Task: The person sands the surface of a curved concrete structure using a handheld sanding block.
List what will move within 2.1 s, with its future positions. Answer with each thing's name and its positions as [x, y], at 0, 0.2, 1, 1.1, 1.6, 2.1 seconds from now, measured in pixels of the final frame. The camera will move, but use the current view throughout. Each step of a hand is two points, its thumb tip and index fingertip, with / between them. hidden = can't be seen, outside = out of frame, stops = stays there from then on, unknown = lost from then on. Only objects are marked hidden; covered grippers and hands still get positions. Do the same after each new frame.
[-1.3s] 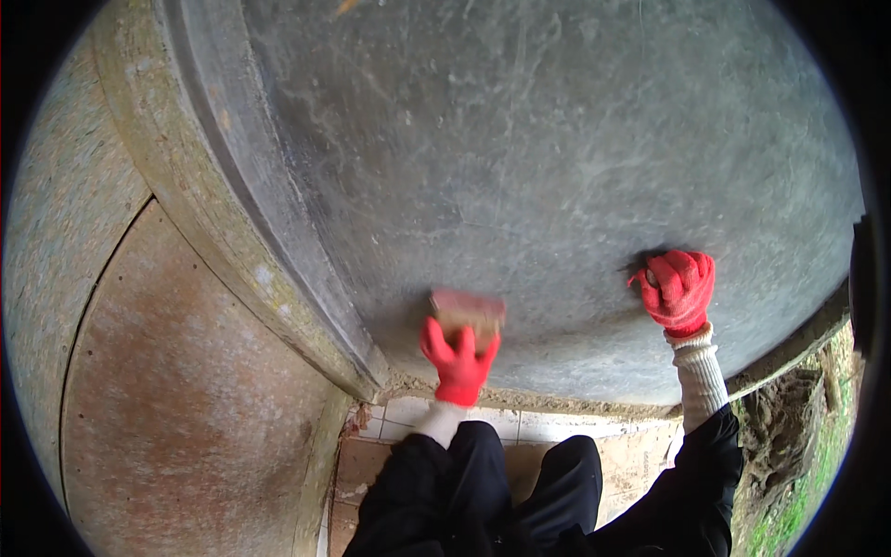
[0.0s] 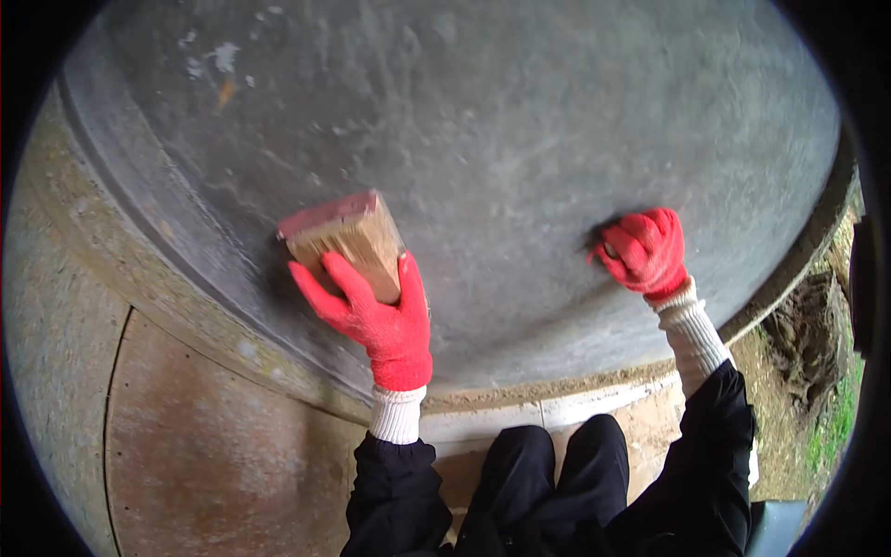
wooden sanding block with red sandpaper: [348, 251] [409, 283] [449, 301] [440, 253] [429, 344] [402, 256]
left hand: [404, 264]/[328, 253] [450, 303]/[409, 297] [484, 306]/[452, 296] [479, 269]/[440, 252] [466, 336]/[424, 326] [444, 272]/[388, 260]

